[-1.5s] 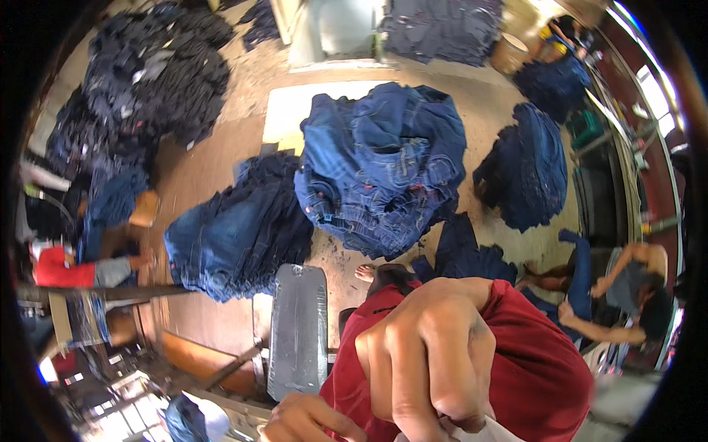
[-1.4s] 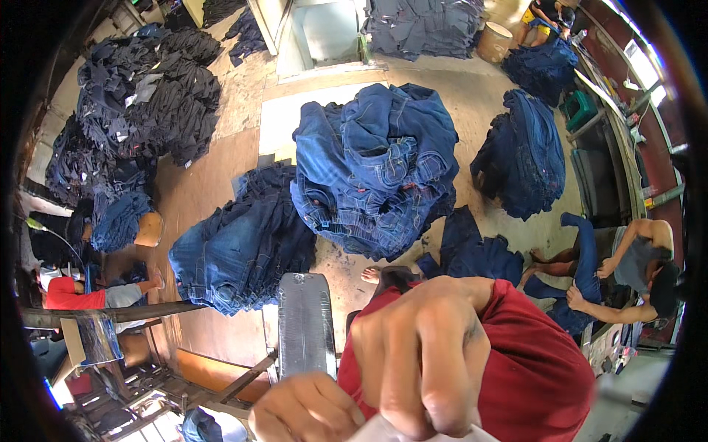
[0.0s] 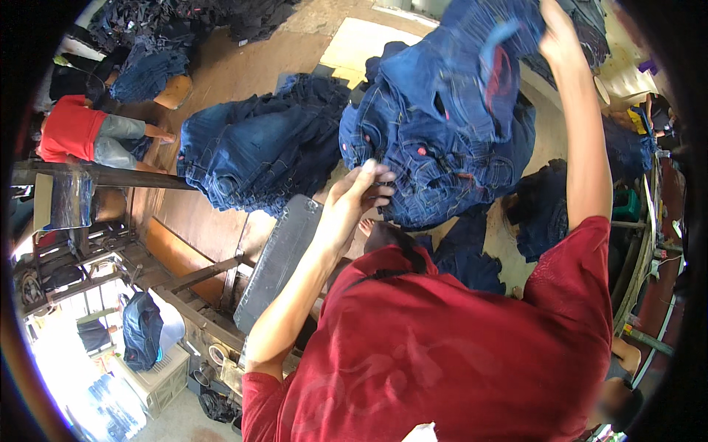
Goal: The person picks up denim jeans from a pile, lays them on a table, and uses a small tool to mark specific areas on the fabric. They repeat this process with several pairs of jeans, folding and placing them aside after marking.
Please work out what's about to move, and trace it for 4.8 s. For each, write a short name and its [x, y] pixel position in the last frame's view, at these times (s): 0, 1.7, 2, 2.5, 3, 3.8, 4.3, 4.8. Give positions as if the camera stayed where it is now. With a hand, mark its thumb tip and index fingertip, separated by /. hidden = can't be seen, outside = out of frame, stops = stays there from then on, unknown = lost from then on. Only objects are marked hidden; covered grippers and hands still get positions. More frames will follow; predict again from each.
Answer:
blue denim jeans with red patch: [470, 69] [349, 147] [332, 162] [317, 161] [344, 188] [293, 253] [299, 245] [299, 245]
left hand: [362, 155]/[388, 168] [294, 142]/[307, 149] [263, 179]/[274, 176] [287, 183]/[295, 174] [284, 213]/[299, 199] [235, 296]/[244, 290] [321, 234]/[294, 228] [545, 179]/[545, 158]
right hand: outside [365, 168]/[359, 160] [375, 193]/[373, 191] [326, 202]/[330, 177] [353, 254]/[354, 242] [385, 279]/[391, 274] [470, 270]/[471, 271] [498, 262]/[496, 264]

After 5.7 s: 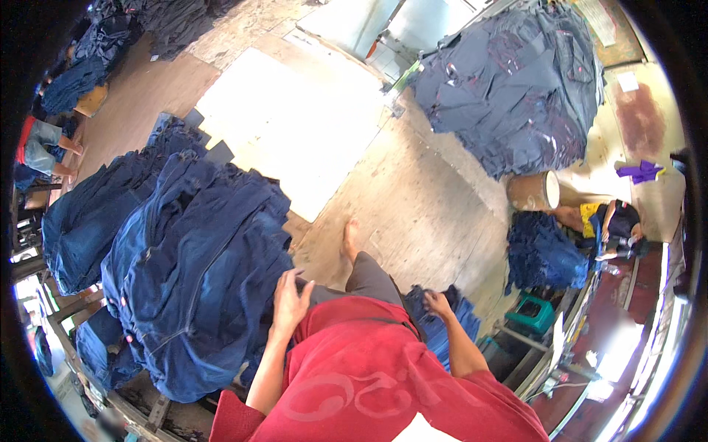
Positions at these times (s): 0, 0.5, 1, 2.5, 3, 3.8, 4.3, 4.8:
stack of blue jeans: [100, 210] [100, 210] [100, 210] [102, 230] [111, 211] [125, 178] [125, 128] [80, 166]
left hand: [311, 282]/[300, 271] [291, 206]/[290, 215] [185, 146]/[186, 154] [110, 306]/[121, 297] [110, 278]/[122, 267] [119, 221]/[128, 215] [107, 159]/[110, 165] [33, 177]/[34, 185]
right hand: [423, 293]/[423, 298] [393, 104]/[391, 106] [353, 85]/[354, 89] [80, 201]/[92, 216] [86, 186]/[94, 199] [113, 123]/[123, 130] [120, 98]/[131, 100] [127, 128]/[136, 127]

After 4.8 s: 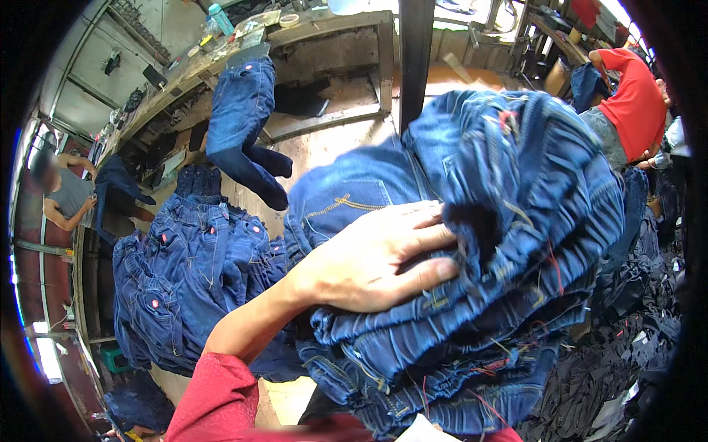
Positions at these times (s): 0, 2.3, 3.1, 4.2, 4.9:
right hand: [456, 319]/[452, 322] outside/[265, 436] [209, 425]/[213, 420] [132, 322]/[137, 322] [122, 244]/[128, 246]

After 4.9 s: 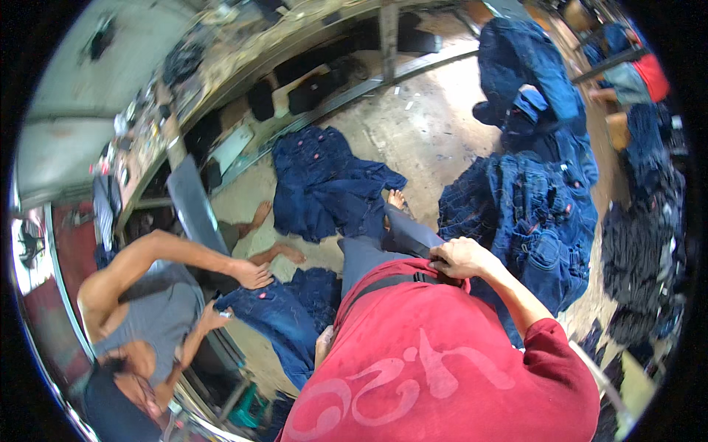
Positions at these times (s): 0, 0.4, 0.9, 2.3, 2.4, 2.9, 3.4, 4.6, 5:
blue denim jeans with red patch: [525, 72] [525, 72] [525, 72] [531, 86] [531, 87] [541, 77] [568, 106] [558, 77] [554, 80]
small marking tool: hidden hidden hidden hidden [534, 159] [571, 130] [585, 196] [552, 37] [559, 41]
left hand: [335, 324]/[342, 321] [302, 249]/[311, 252] [324, 85]/[321, 87] [526, 55]/[538, 56] [524, 54]/[536, 54] [526, 58]/[540, 58] [525, 62]/[539, 61] [518, 143]/[539, 143] [516, 143]/[534, 145]
right hand: [432, 266]/[436, 261] [450, 228]/[452, 231] [444, 16]/[446, 19] [535, 150]/[521, 134] [546, 156]/[535, 156] [573, 116]/[567, 121] [594, 183]/[586, 184] [570, 61]/[572, 61] [564, 50]/[566, 50]

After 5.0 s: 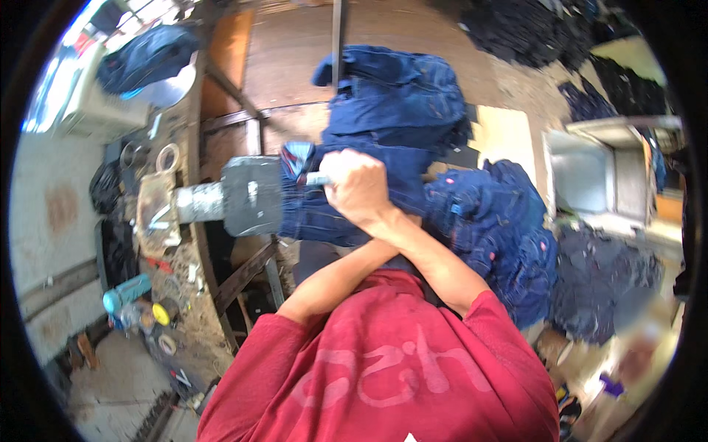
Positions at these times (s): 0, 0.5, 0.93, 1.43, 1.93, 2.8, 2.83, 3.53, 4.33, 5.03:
blue denim jeans with red patch: [365, 193] [361, 191] [319, 200] [320, 193] stops
small marking tool: [317, 178] [516, 157] [388, 194] [344, 179] [343, 207] [346, 200] [348, 195] [348, 179] [357, 191] [348, 176]
left hand: [404, 239]/[412, 215] [295, 203]/[278, 166] [344, 184]/[331, 146] [348, 162]/[336, 157] [350, 163]/[337, 157] stops
right hand: [333, 177]/[335, 177] [503, 158]/[516, 177] [385, 202]/[391, 194] [342, 187]/[344, 179] [341, 216]/[343, 205] [347, 199]/[348, 192] [348, 198]/[349, 191] [348, 186]/[349, 188] [352, 189]/[359, 183] [346, 178]/[349, 171]

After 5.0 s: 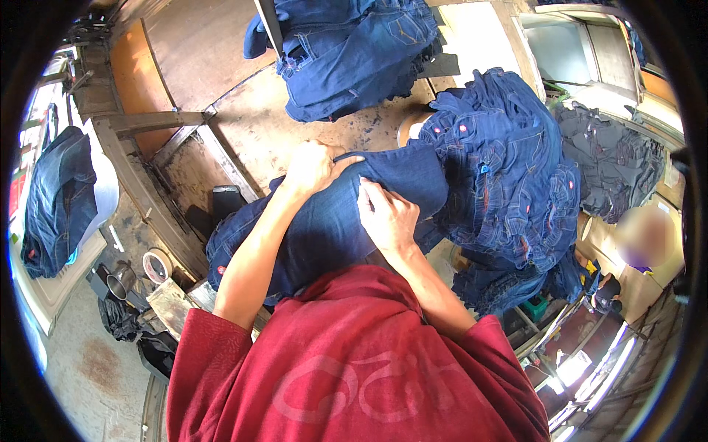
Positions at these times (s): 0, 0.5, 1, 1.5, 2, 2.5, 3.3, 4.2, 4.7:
small marking tool: [365, 189] [376, 211] [372, 189] [378, 196] [377, 194] [388, 178] [443, 153] [304, 231] [307, 235]
left hand: [360, 160]/[339, 158] [361, 161]/[340, 158] [361, 160]/[341, 157] [361, 161]/[340, 160] [360, 160]/[340, 159] [360, 160]/[339, 158] [388, 220]/[387, 194] [295, 202]/[281, 199] [294, 199]/[281, 197]
right hand: [363, 192]/[364, 184] [372, 205]/[375, 205] [371, 189]/[372, 190] [375, 194]/[375, 194] [375, 190]/[375, 188] [388, 181]/[388, 175] [436, 155]/[446, 155] [305, 233]/[305, 230] [307, 232]/[305, 228]

